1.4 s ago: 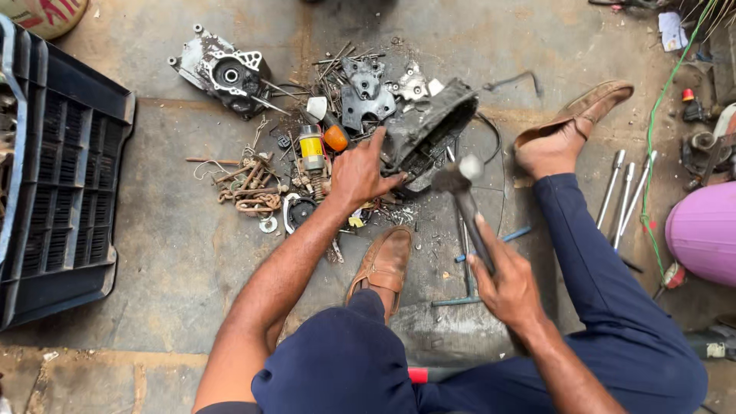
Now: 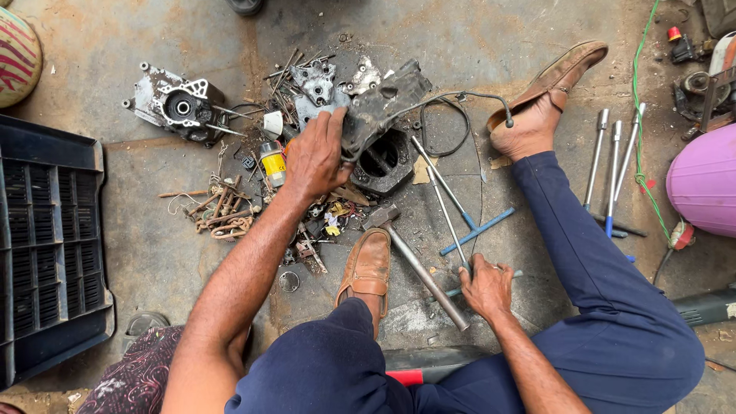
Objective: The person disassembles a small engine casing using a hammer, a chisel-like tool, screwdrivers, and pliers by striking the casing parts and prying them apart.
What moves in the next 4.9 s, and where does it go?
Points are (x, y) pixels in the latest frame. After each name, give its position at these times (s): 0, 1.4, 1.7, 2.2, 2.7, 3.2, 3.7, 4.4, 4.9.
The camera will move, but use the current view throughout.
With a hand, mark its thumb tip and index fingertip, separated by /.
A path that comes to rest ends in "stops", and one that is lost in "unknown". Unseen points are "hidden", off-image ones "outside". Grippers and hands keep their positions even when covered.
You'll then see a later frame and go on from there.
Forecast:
T-wrench with grey-green handle: (455, 241) (445, 220) (448, 216) (449, 216) (451, 216) (448, 216) (451, 224) (454, 217) (454, 215)
left hand: (347, 164)/(339, 108) (349, 135)/(370, 101) (349, 136)/(372, 101) (351, 138)/(374, 102) (352, 139)/(375, 100) (353, 146)/(372, 100) (346, 186)/(350, 131) (459, 265)/(433, 254) (453, 270)/(442, 264)
right hand: (462, 270)/(473, 271) (457, 247)/(459, 232) (463, 246)/(466, 232) (464, 245)/(463, 232) (474, 239)/(463, 230) (467, 241)/(456, 230) (461, 253)/(461, 237) (453, 244)/(451, 216) (462, 233)/(449, 212)

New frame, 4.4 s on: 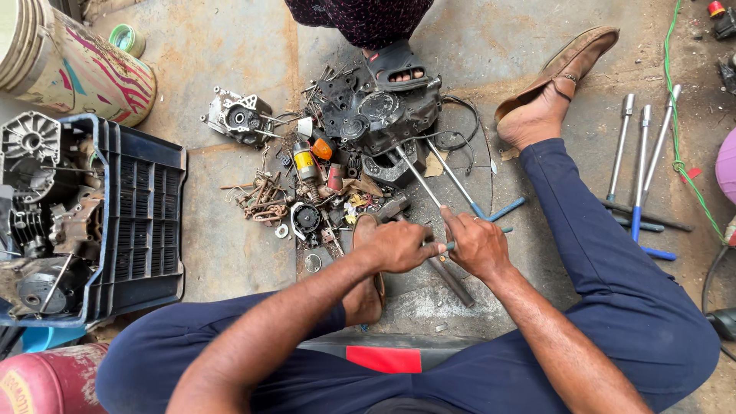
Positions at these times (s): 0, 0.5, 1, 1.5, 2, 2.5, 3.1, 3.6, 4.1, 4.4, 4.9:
left hand: (445, 250)/(427, 243) (439, 254)/(433, 251) (451, 259)/(443, 245) (463, 252)/(452, 250) (477, 253)/(467, 243) (461, 255)/(459, 251) (469, 248)/(460, 249) (463, 245)/(442, 208) (472, 256)/(474, 240) (479, 258)/(479, 237) (503, 245)/(492, 227)
right hand: (449, 236)/(445, 208) (458, 225)/(444, 204) (454, 224)/(444, 204) (523, 205)/(519, 202) (535, 174)/(517, 181) (534, 191)/(500, 198) (525, 184)/(500, 194) (521, 175)/(512, 210) (507, 187)/(507, 215) (495, 206)/(507, 219) (455, 201)/(468, 219)

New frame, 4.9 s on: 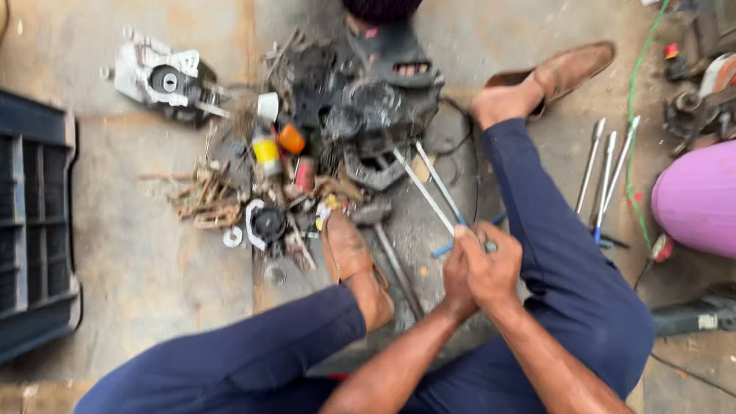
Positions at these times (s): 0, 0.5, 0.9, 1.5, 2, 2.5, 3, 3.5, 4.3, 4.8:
T-wrench with grey-green handle: (438, 212) (438, 218) (435, 214) (434, 218) (442, 216) (447, 227) (444, 223) stops
left hand: (496, 261)/(486, 243) (475, 283)/(472, 240) (505, 256)/(479, 251) (436, 267)/(429, 239) (468, 258)/(466, 272) (476, 279)/(460, 278) (475, 277)/(456, 278) (474, 279)/(454, 278) (475, 277)/(455, 274) (426, 191)/(422, 192)
right hand: (472, 224)/(485, 245) (481, 241)/(484, 254) (467, 241)/(443, 233) (458, 253)/(457, 232) (489, 228)/(473, 237) (543, 229)/(511, 247) (543, 224)/(513, 240) (541, 223)/(512, 239) (534, 224)/(507, 235) (530, 227)/(502, 233)

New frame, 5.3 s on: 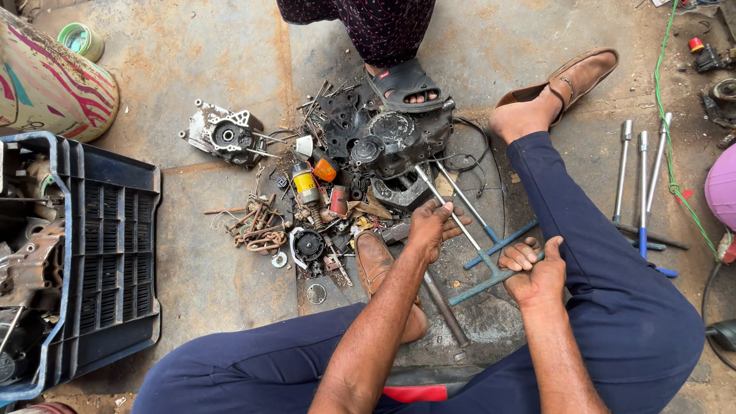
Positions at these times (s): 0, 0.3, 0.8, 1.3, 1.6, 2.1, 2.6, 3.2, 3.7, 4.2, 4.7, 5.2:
left hand: (448, 204)/(453, 202) (447, 208)/(450, 204) (445, 208)/(449, 205) (444, 199)/(449, 200) (443, 201)/(448, 199) (466, 242)/(465, 242) (500, 290)/(491, 275) (502, 272)/(480, 262) (508, 281)/(503, 263) (503, 284)/(506, 266) (509, 286)/(509, 263) (515, 286)/(516, 263)
right hand: (563, 236)/(531, 244) (564, 241)/(532, 247) (557, 245)/(527, 247) (529, 238)/(550, 231) (512, 240)/(545, 223) (523, 239)/(525, 231) (556, 226)/(525, 238) (568, 206)/(545, 234) (580, 204)/(551, 238) (559, 212)/(553, 237) stops

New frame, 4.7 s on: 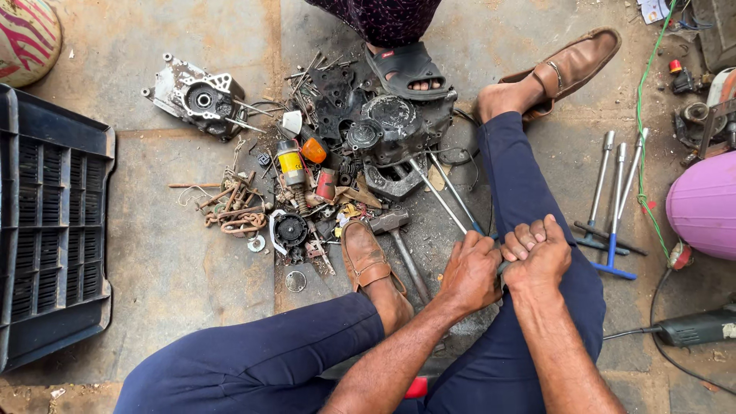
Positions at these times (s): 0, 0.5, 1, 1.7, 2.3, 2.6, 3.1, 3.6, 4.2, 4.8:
T-wrench with grey-green handle: (455, 221) (458, 220) (458, 216) (456, 215) (457, 214) (455, 211) (449, 206) (439, 205) (440, 214) (441, 232)
left hand: (495, 283)/(497, 261) (500, 284)/(504, 261) (507, 282)/(505, 262) (507, 276)/(503, 258) (523, 265)/(508, 256) (511, 268)/(504, 250) (491, 267)/(487, 238) (435, 270)/(441, 228) (368, 186)/(370, 140) (374, 178)/(360, 122)
right hand: (551, 215)/(541, 238) (554, 217)/(543, 238) (554, 216)/(543, 238) (547, 213)/(537, 236) (513, 230)/(508, 260) (527, 224)/(517, 256) (506, 206)/(496, 233) (463, 214)/(449, 222) (450, 237)/(454, 223) (452, 267)/(453, 245)

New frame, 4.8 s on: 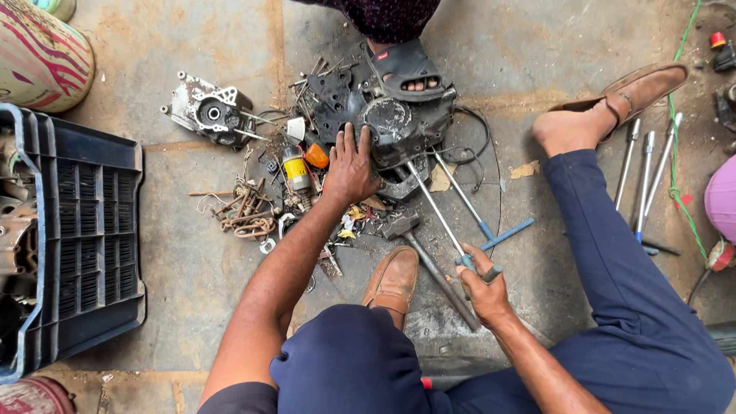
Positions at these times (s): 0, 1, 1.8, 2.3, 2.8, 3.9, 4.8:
metal-handled hammer: (429, 263) (429, 263) (429, 263) (429, 263) (429, 263) (419, 252) (417, 278)
T-wrench with grey-green handle: (450, 232) (530, 230) (535, 244) stops
dark steel chisel: hidden hidden outside outside outside (327, 160) (390, 161)
right hand: (460, 268)/(462, 246) (513, 291)/(532, 241) outside outside outside (421, 270)/(431, 256) (399, 273)/(401, 276)

